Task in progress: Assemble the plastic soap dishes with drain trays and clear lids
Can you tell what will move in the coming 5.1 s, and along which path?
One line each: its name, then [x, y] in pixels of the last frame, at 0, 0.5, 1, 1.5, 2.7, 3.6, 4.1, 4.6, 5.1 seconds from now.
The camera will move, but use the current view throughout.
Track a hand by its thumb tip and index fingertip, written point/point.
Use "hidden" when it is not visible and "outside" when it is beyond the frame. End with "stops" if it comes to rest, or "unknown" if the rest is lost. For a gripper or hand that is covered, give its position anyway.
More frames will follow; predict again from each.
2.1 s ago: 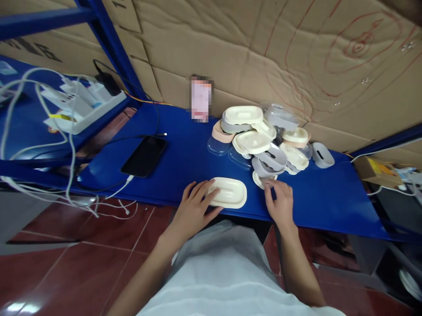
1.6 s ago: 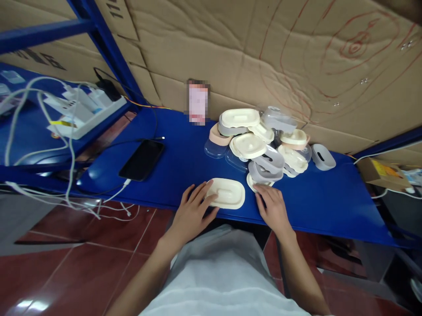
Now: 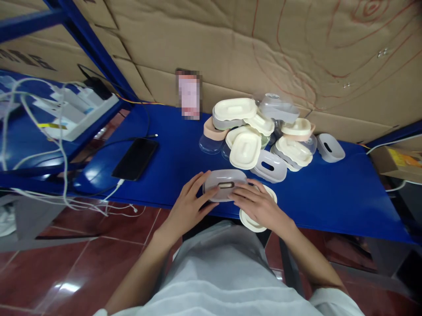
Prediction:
gray slotted soap dish: [225, 185] [225, 185] [225, 190] [225, 190] [224, 193] [163, 167] stops
clear lid with sticker: [278, 104] [278, 104] [278, 106] [275, 135] [224, 189] [163, 163] stops
cream oval tray: [258, 211] [290, 209] [310, 189] stops
cream oval tray: [245, 150] [245, 150] [245, 150] [245, 150] [245, 150] [243, 169] [229, 197] [224, 205] hidden
gray slotted soap dish: [269, 166] [269, 166] [269, 166] [269, 166] [269, 166] [275, 194] [267, 185] [225, 193] [225, 193]
left hand: [213, 200]/[220, 189] [215, 200]/[219, 189] [214, 204]/[218, 192] [214, 204]/[215, 183] [212, 207]/[216, 187] [239, 193]/[240, 181] [214, 206]/[218, 201] [216, 204]/[224, 195] [216, 203]/[225, 198]
right hand: [238, 202]/[226, 198] [275, 212]/[271, 200] [278, 124]/[291, 94] [270, 159]/[285, 134] [235, 209]/[232, 191] [279, 209]/[275, 199] [274, 197]/[271, 188] [244, 204]/[232, 194] [260, 190]/[256, 177]

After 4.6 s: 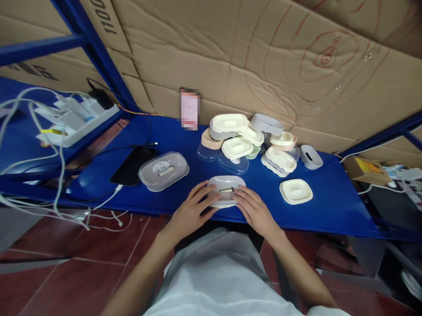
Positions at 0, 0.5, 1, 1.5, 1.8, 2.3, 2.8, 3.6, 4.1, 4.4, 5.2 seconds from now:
gray slotted soap dish: [226, 190] [227, 191] [227, 190] [224, 195] [223, 197] [225, 195] [226, 197] [182, 194] [177, 181] [156, 179] [161, 170]
clear lid with sticker: [293, 154] [293, 154] [297, 155] [240, 201] [226, 192] [226, 191] [227, 194] [181, 189] [176, 176] [154, 173] [160, 166]
clear lid with sticker: [233, 163] [233, 163] [233, 163] [233, 163] [233, 163] [233, 163] [233, 163] [233, 163] [233, 163] [233, 163] [239, 171]
left hand: [214, 207]/[221, 198] [214, 206]/[222, 201] [215, 206]/[221, 200] [216, 208]/[215, 199] [217, 209]/[216, 182] [217, 208]/[218, 189] [219, 209]/[219, 187] [179, 207]/[166, 191] [180, 191]/[163, 180] [167, 187]/[142, 179] [240, 183]/[241, 179]
right hand: [240, 206]/[229, 196] [253, 192]/[250, 181] [288, 158]/[301, 152] [246, 221]/[246, 197] [234, 212]/[226, 192] [238, 210]/[228, 194] [239, 211]/[235, 192] [236, 205]/[232, 189] [237, 204]/[233, 191] [237, 204]/[233, 191] [265, 162]/[264, 155]

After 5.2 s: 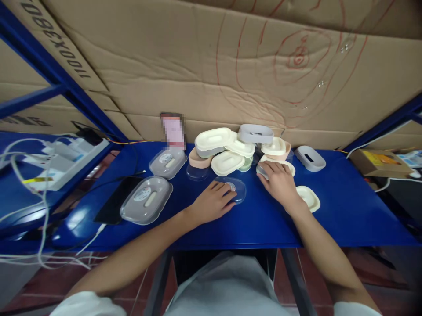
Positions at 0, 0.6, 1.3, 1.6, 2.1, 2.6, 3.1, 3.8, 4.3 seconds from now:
cream oval tray: [228, 162] [229, 162] [227, 169] [220, 197] [205, 227] hidden hidden hidden hidden
gray slotted soap dish: [256, 134] [256, 134] [256, 134] [256, 135] [220, 212] [206, 224] [206, 225] [216, 216] [213, 214]
clear lid with sticker: [231, 189] [224, 199] [239, 193] [239, 193] [239, 193] [239, 193] [239, 198] [214, 213] [212, 211]
left hand: [234, 203]/[236, 197] [218, 177]/[223, 168] [217, 182]/[218, 179] [202, 214]/[205, 211] [195, 240]/[196, 221] [193, 243]/[194, 233] [193, 245]/[195, 236] [210, 232]/[203, 201] [209, 231]/[201, 206]
right hand: [259, 174]/[258, 166] [217, 226]/[214, 217] [255, 166]/[251, 153] [264, 141]/[262, 137] [228, 231]/[219, 227] [213, 245]/[203, 242] [247, 208]/[244, 191] [228, 226]/[218, 211] [223, 230]/[218, 209]

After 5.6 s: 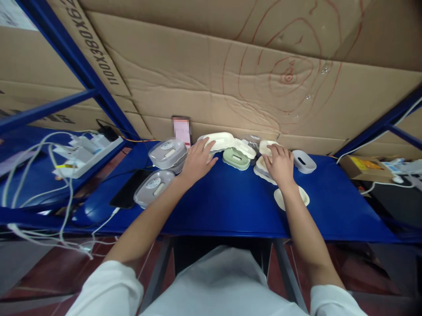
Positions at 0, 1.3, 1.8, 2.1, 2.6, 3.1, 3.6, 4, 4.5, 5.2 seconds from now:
cream oval tray: [218, 140] [228, 178] [225, 181] hidden hidden hidden hidden hidden hidden hidden
gray slotted soap dish: [304, 162] [284, 136] [228, 172] [228, 170] [226, 170] [225, 173] [227, 179] [225, 177] [224, 178] [166, 185]
clear lid with sticker: hidden hidden [251, 141] [251, 141] [251, 141] [251, 141] [250, 143] [223, 172] [224, 173] [164, 180]
left hand: [216, 159]/[215, 145] [220, 187]/[227, 160] [220, 184]/[226, 174] [220, 179]/[226, 173] [220, 177]/[224, 171] [218, 182]/[222, 177] [220, 187]/[222, 184] [224, 188]/[221, 159] [221, 188]/[222, 167] [173, 196]/[150, 175]
right hand: [264, 155]/[266, 148] [285, 152]/[285, 144] [231, 182]/[228, 179] [229, 180]/[227, 177] [228, 181]/[225, 174] [228, 183]/[222, 176] [248, 149]/[248, 140] [227, 184]/[224, 174] [228, 186]/[217, 179] [229, 183]/[223, 171]

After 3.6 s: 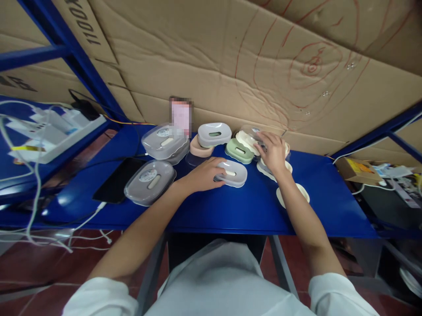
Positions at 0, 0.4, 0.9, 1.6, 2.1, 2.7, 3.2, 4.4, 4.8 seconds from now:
gray slotted soap dish: [231, 174] [229, 171] [228, 172] [167, 179] [145, 180] stops
clear lid with sticker: [258, 137] [229, 167] [228, 168] [164, 174] [143, 176] stops
gray slotted soap dish: [214, 133] [214, 133] [214, 133] [214, 133] [214, 133] [214, 133] [220, 138] [237, 152] [234, 158]
cream oval tray: [247, 141] [247, 141] [247, 141] [247, 141] [247, 141] [247, 141] [247, 141] [251, 149] [227, 177]
left hand: [223, 182]/[225, 179] [228, 184]/[225, 152] [224, 183]/[225, 161] [175, 192]/[147, 167] [159, 191]/[113, 172] [203, 185]/[204, 169] [221, 147]/[222, 144] [229, 159]/[228, 156] [229, 164]/[228, 162]
right hand: [256, 143]/[256, 134] [231, 180]/[228, 168] [232, 181]/[220, 173] [235, 180]/[228, 166] [229, 185]/[222, 176] [229, 185]/[223, 177] [235, 178]/[228, 166] [257, 155]/[254, 153] [234, 183]/[232, 184]

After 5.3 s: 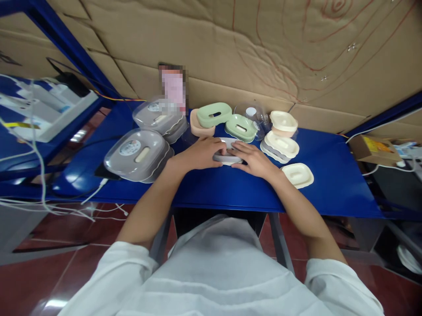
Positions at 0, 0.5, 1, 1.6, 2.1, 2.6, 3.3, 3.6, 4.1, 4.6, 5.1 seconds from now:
gray slotted soap dish: [229, 151] [228, 149] [229, 148] [230, 151] [225, 169] [195, 184] [193, 180] [193, 156] [196, 133] stops
clear lid with sticker: [264, 123] [264, 123] [249, 132] [230, 148] [223, 166] [192, 182] [193, 176] [194, 152] [196, 129] stops
peach soap dish: [200, 125] [200, 125] [200, 125] [200, 125] [200, 125] [199, 125] [221, 129] [239, 142] [245, 147] stops
green slotted soap dish: [214, 114] [214, 114] [214, 114] [214, 114] [214, 114] [219, 116] [238, 125] [251, 130] stops
clear lid with sticker: [195, 139] [195, 139] [195, 139] [195, 139] [195, 139] [195, 137] [209, 139] [226, 149] [232, 151] [209, 162] [202, 161]
cream oval tray: [282, 145] [282, 145] [282, 145] [282, 145] [282, 145] [282, 145] [282, 145] [282, 145] [283, 146] [241, 182] [227, 185]
left hand: [221, 161]/[222, 157] [219, 159]/[222, 157] [224, 160]/[224, 139] [227, 163]/[230, 137] [221, 183]/[219, 153] [191, 199]/[187, 183] [195, 192]/[187, 182] [201, 170]/[193, 163] [236, 177]/[239, 161] [209, 175]/[207, 166] [217, 203]/[221, 200]
right hand: [232, 166]/[227, 152] [249, 144]/[250, 129] [247, 142]/[253, 129] [236, 162]/[230, 144] [236, 150]/[230, 136] [196, 144]/[195, 125] [212, 156]/[206, 144] [231, 165]/[225, 155] [279, 148]/[280, 145] [245, 198]/[236, 195] [249, 159]/[245, 153]

